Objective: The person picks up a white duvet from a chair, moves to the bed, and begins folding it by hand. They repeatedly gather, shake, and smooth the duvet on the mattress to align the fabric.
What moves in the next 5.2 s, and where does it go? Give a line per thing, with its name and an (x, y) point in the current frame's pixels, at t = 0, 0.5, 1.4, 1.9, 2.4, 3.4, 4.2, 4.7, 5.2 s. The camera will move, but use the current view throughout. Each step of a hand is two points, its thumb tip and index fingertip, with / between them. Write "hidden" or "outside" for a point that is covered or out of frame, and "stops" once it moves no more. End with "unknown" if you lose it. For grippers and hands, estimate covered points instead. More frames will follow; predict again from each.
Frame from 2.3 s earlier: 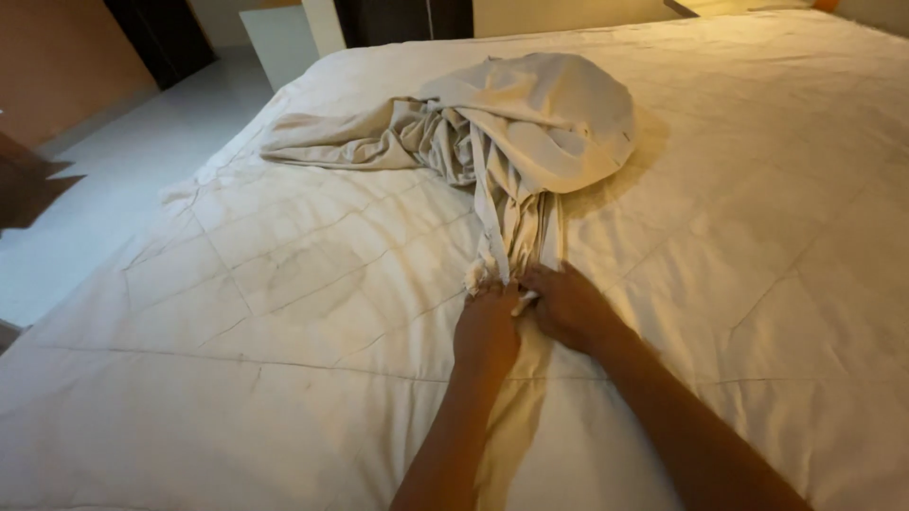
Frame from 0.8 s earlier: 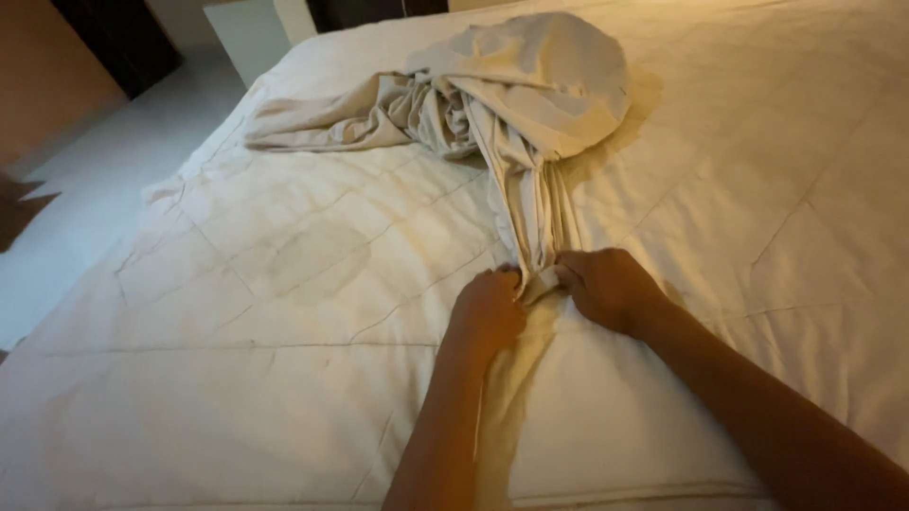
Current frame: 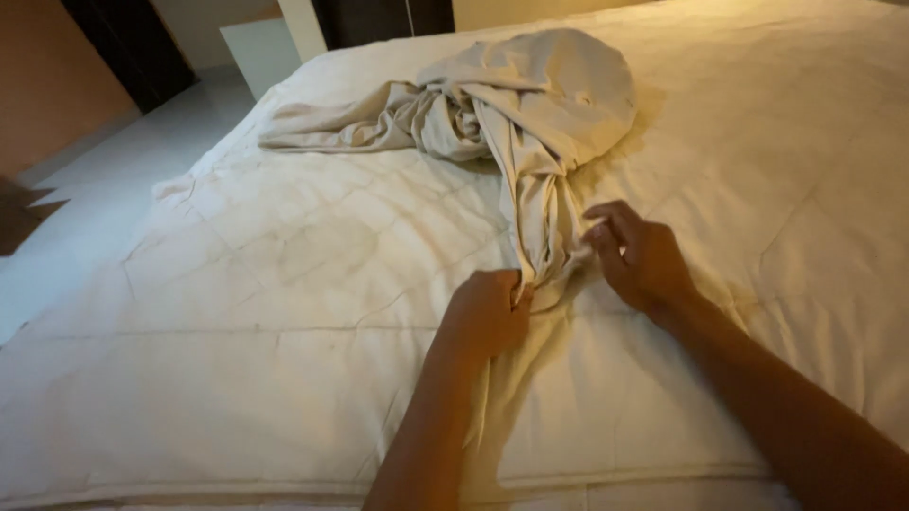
crumpled off-white bed sheet: (500, 125) (492, 110) (491, 135) (496, 138) (498, 185) (487, 208) (516, 217) (500, 210) (514, 201)
left hand: (531, 289)/(515, 300) (513, 246)/(513, 226) (491, 289)/(489, 289) (467, 299)/(476, 288) (458, 353)/(464, 336) (485, 401)/(480, 387) (504, 346)/(468, 323) (514, 361)/(499, 334) (522, 363)/(508, 331)
right hand: (594, 235)/(588, 223) (548, 238)/(530, 212) (548, 283)/(518, 264) (544, 291)/(525, 269) (514, 340)/(514, 322) (528, 370)/(530, 357) (561, 349)/(549, 320) (538, 360)/(523, 321) (550, 354)/(523, 315)

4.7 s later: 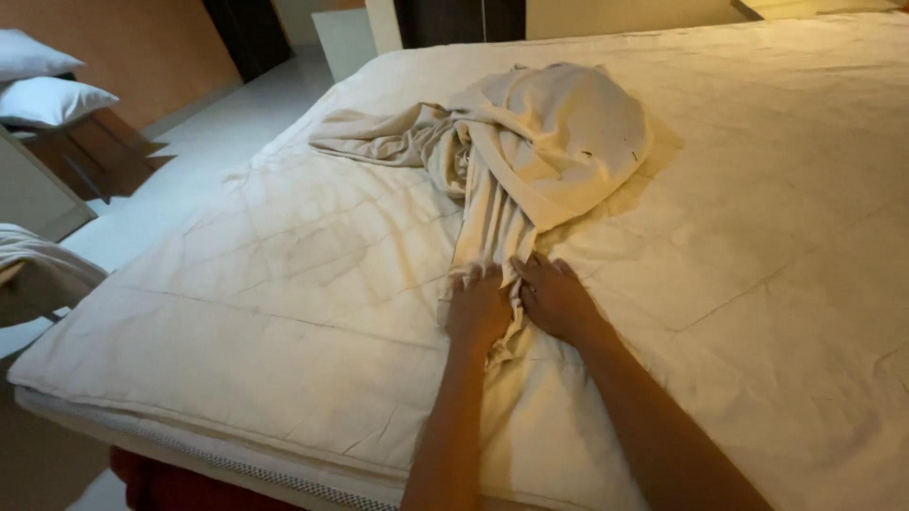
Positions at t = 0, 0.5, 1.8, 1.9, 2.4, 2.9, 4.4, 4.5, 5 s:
crumpled off-white bed sheet: (508, 156) (519, 146) (530, 141) (529, 142) (519, 143) (525, 148) (514, 168) (518, 174) (534, 156)
left hand: (505, 292)/(496, 268) (509, 292)/(503, 264) (539, 310)/(526, 289) (537, 306)/(517, 276) (532, 222)/(491, 197) (527, 239)/(499, 222) (512, 243)/(471, 217) (523, 231)/(479, 207) (540, 219)/(514, 185)
right hand: (523, 290)/(515, 256) (531, 282)/(514, 247) (563, 280)/(547, 256) (567, 269)/(556, 237) (561, 226)/(573, 185) (583, 223)/(585, 201) (566, 216)/(574, 190) (550, 224)/(563, 189) (584, 220)/(581, 187)

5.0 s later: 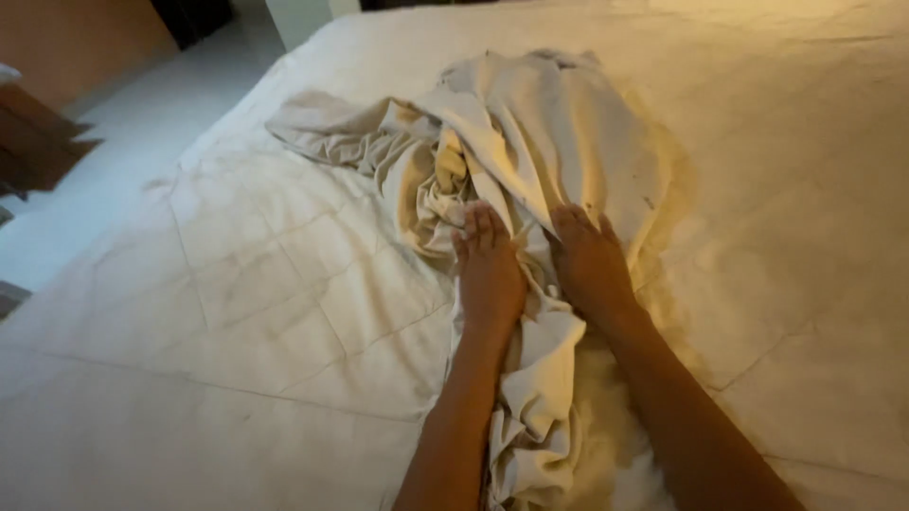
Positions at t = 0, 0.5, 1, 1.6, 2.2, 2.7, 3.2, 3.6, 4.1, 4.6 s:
crumpled off-white bed sheet: (508, 177) (550, 168) (614, 194) (683, 247) (738, 288) (690, 248) (609, 219) (601, 210) (563, 212) (521, 217)
left hand: (514, 244)/(488, 207) (651, 280)/(628, 215) (816, 296)/(806, 236) outside outside (831, 325)/(787, 279) (615, 264)/(590, 228) (585, 271)/(583, 241) (473, 318)/(473, 272) (431, 317)/(432, 287)
right hand: (558, 245)/(555, 211) (668, 263)/(677, 214) (833, 278)/(823, 239) outside outside outside (658, 296)/(669, 256) (613, 271)/(605, 245) (495, 315)/(487, 277) (431, 320)/(428, 295)

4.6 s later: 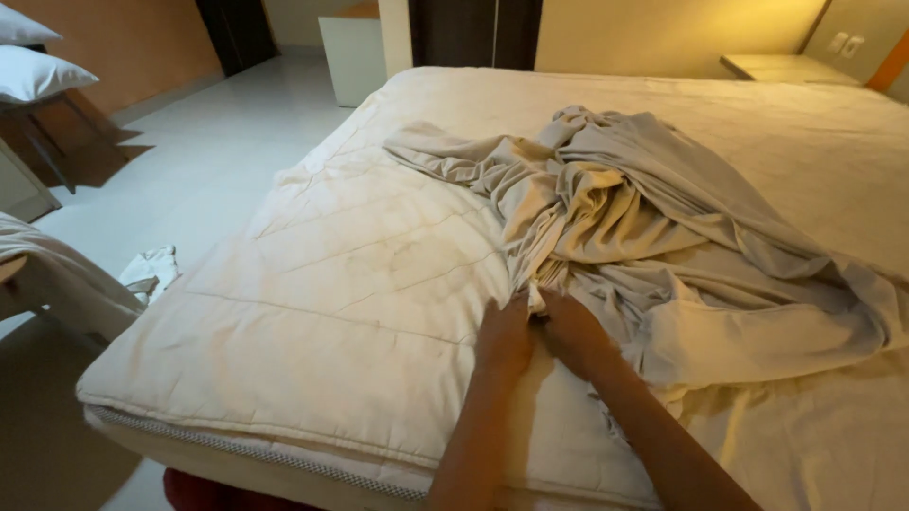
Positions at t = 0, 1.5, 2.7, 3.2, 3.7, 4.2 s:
crumpled off-white bed sheet: (625, 227) (611, 225) (631, 292) (621, 305) (643, 339) (673, 315)
left hand: (524, 320)/(525, 292) (538, 287)/(537, 246) (580, 420)/(585, 394) (574, 448)/(580, 416) (620, 496)/(607, 439) (591, 383)/(566, 328)
right hand: (535, 318)/(529, 295) (569, 293)/(568, 252) (615, 411)/(602, 374) (614, 447)/(598, 405) (629, 472)/(628, 418) (613, 367)/(615, 320)

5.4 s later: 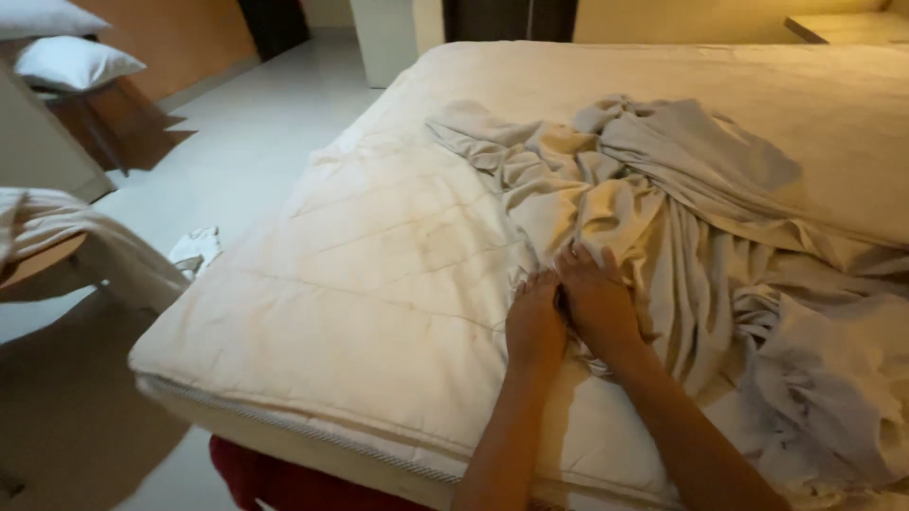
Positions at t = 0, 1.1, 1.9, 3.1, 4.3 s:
crumpled off-white bed sheet: (675, 234) (594, 255) (599, 277) (606, 282) (611, 281)
left hand: (552, 297)/(554, 274) (388, 353)/(385, 334) (404, 369)/(388, 318) (463, 411)/(461, 381) (458, 429)/(461, 389)
right hand: (563, 293)/(561, 257) (400, 353)/(397, 319) (441, 380)/(458, 325) (494, 411)/(476, 391) (479, 454)/(481, 405)

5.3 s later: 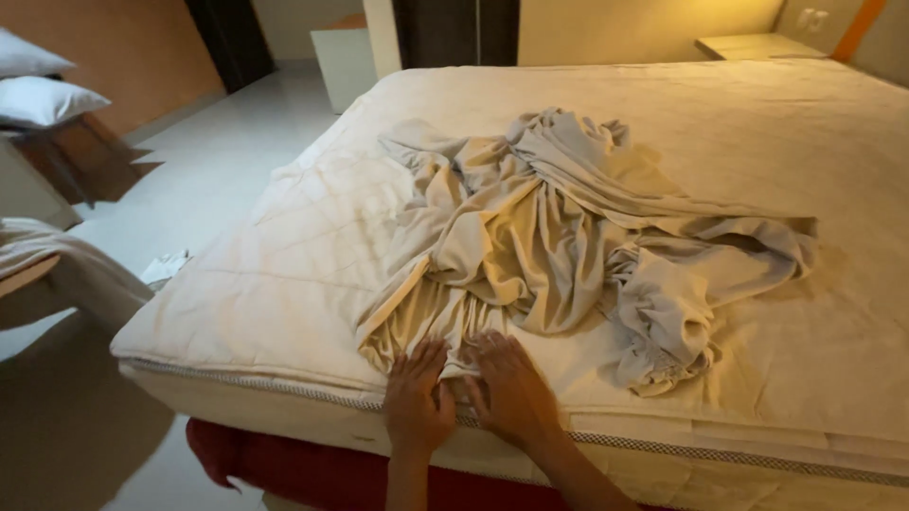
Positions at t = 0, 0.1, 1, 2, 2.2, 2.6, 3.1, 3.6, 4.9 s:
crumpled off-white bed sheet: (561, 234) (556, 231) (519, 224) (485, 187) (483, 179) (482, 186) (482, 201) (478, 212) (469, 202)
left hand: (441, 385)/(444, 347) (439, 381)/(438, 345) (418, 332)/(416, 323) (422, 244)/(373, 218) (415, 241)/(368, 218) (407, 247)/(374, 221) (416, 273)/(405, 233) (427, 298)/(434, 262) (397, 291)/(388, 260)
right hand: (469, 383)/(469, 348) (469, 375)/(471, 344) (457, 322)/(454, 292) (423, 226)/(413, 176) (423, 229)/(409, 188) (420, 231)/(412, 198) (436, 260)/(424, 226) (457, 291)/(448, 269) (411, 272)/(410, 236)

